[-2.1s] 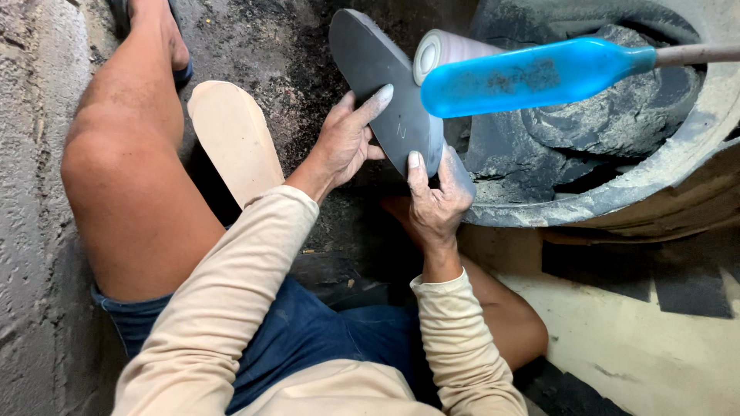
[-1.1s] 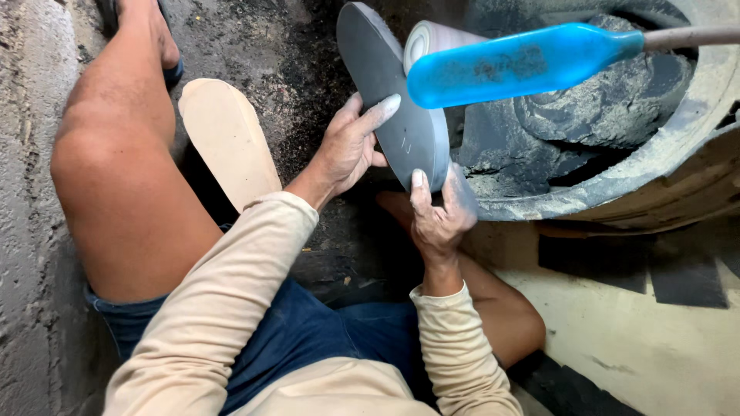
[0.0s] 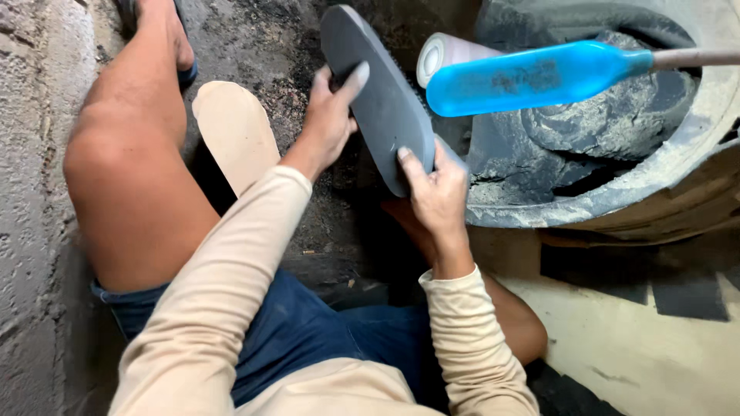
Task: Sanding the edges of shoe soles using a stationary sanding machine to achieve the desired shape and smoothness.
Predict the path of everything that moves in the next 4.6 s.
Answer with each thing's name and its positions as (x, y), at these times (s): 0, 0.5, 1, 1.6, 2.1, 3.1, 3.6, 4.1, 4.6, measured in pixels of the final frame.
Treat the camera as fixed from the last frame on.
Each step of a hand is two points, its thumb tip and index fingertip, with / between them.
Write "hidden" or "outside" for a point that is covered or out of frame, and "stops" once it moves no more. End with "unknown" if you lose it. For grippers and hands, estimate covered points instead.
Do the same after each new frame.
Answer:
dark gray shoe sole: (382, 99) (416, 118) (432, 157) (394, 160) (349, 154) (410, 123) (428, 161) (421, 144) (428, 204)
left hand: (362, 69)/(350, 60) (387, 51)/(382, 40) (412, 94)/(412, 74) (373, 103)/(355, 89) (304, 83)/(296, 80) (385, 30)/(388, 36) (404, 81)/(410, 72) (391, 54)/(395, 54) (406, 119)/(411, 107)
right hand: (406, 150)/(407, 146) (439, 173)/(443, 176) (450, 226)/(457, 236) (423, 208)/(422, 193) (399, 197)/(391, 190) (432, 171)/(434, 172) (449, 233)/(453, 222) (391, 225)/(445, 201) (441, 277)/(444, 272)

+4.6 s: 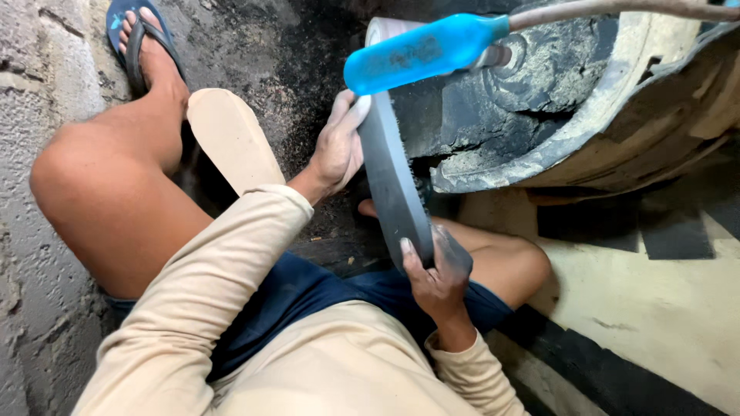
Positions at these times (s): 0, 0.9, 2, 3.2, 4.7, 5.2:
dark gray shoe sole: (392, 176) (387, 126) (367, 167) (364, 124) (352, 113) (351, 88)
left hand: (366, 100)/(372, 88) (347, 47)/(356, 53) (366, 120)/(376, 103) (352, 51)/(378, 54) (355, 70)/(357, 90) (365, 87)/(358, 68)
right hand: (405, 238)/(409, 234) (406, 181)/(415, 179) (381, 163)/(392, 132) (364, 82)/(392, 115) (367, 91)/(385, 123) (365, 107)/(366, 106)

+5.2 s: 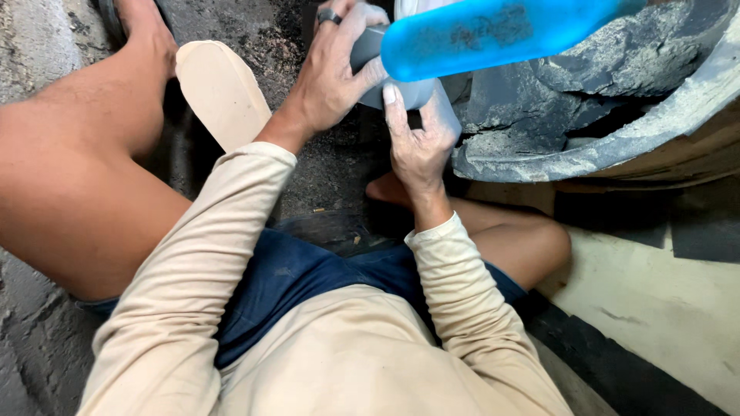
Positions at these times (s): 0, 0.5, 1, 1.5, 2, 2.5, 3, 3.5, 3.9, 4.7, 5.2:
dark gray shoe sole: (376, 64) (344, 17) (365, 9) (377, 22) (382, 54) (383, 54) (407, 99) (418, 149) (380, 167) (387, 121) (384, 132)
left hand: (395, 64)/(385, 35) (355, 27)/(376, 52) (373, 32)/(385, 38) (379, 50)/(390, 36) (374, 48)/(375, 48) outside (376, 20)/(375, 16) (399, 67)/(397, 57) (367, 112)/(357, 82) (372, 11)/(386, 39) (385, 54)/(403, 33)
right hand: (392, 89)/(392, 86) (375, 52)/(399, 99) (391, 68)/(394, 91) (400, 88)/(399, 107) (404, 122)/(410, 140) (406, 119)/(405, 139) (425, 172)/(437, 189) (433, 233)/(443, 233) (404, 258)/(399, 251) (393, 69)/(402, 88) (396, 112)/(406, 95)

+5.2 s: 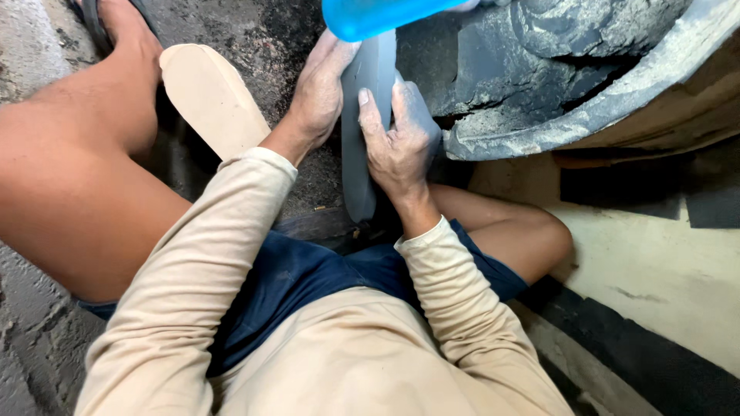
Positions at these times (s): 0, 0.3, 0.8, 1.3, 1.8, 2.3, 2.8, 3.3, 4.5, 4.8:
dark gray shoe sole: (361, 116) (360, 98) (338, 82) (346, 72) (366, 69) (299, 53) (326, 13) (350, 34) (321, 84) (326, 45)
left hand: (355, 34)/(372, 12) (369, 53)/(375, 14) (335, 25)/(339, 51) (345, 25)/(344, 24) (378, 46)/(353, 2) (344, 51)/outside (322, 0)/(345, 16) (343, 25)/(352, 13) (275, 16)/(248, 3) outside
right hand: (368, 92)/(378, 74) (359, 118)/(371, 132) (354, 57)/(378, 89) (365, 65)/(376, 92) (380, 105)/(392, 119) (358, 100)/(354, 87) (357, 53)/(369, 80) (369, 89)/(376, 99) (388, 146)/(378, 133) (352, 89)/(365, 110)

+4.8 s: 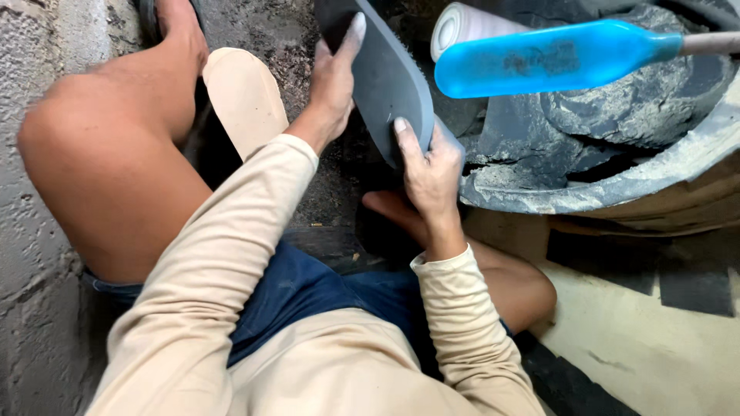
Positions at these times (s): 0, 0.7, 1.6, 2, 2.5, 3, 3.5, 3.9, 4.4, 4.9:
dark gray shoe sole: (383, 79) (422, 89) (435, 141) (404, 161) (393, 135) (400, 138) (408, 127) (390, 116) (401, 107) (415, 96)
left hand: (360, 23)/(341, 26) (403, 27)/(405, 25) (427, 95)/(435, 86) (405, 123)/(391, 95) (400, 57)/(415, 83) (412, 64)/(423, 42) (425, 95)/(432, 88) (397, 88)/(406, 83) (411, 73)/(414, 65) (432, 94)/(422, 50)
right hand: (403, 122)/(406, 142) (430, 127)/(432, 150) (436, 215)/(444, 219) (386, 249)/(383, 254) (410, 110)/(414, 120) (424, 109)/(430, 134) (407, 144)/(413, 156) (417, 106)/(422, 131) (427, 96)/(432, 128) (422, 115)/(427, 115)

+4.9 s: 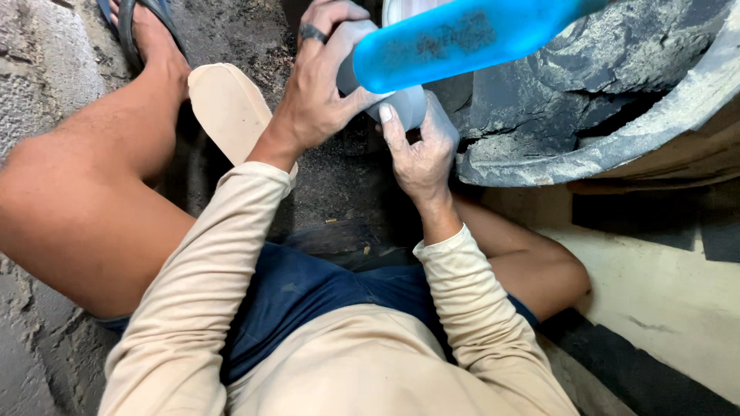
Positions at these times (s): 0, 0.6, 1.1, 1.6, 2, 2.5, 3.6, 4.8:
dark gray shoe sole: (376, 90) (349, 19) (383, 67) (354, 110) (330, 142) (334, 147) (362, 102) (350, 63)
left hand: (389, 86)/(376, 39) (355, 29)/(364, 52) (372, 70)/(381, 66) (322, 76)/(299, 55) (201, 42)/(277, 42) (197, 35)/(284, 32) (358, 27)/(356, 68) (334, 56)/(352, 81)
right hand: (387, 108)/(396, 106) (375, 72)/(384, 107) (393, 109)/(400, 120) (409, 198)/(406, 178) (418, 200)/(375, 193) (391, 216)/(363, 217) (380, 70)/(399, 104) (366, 79)/(378, 96)

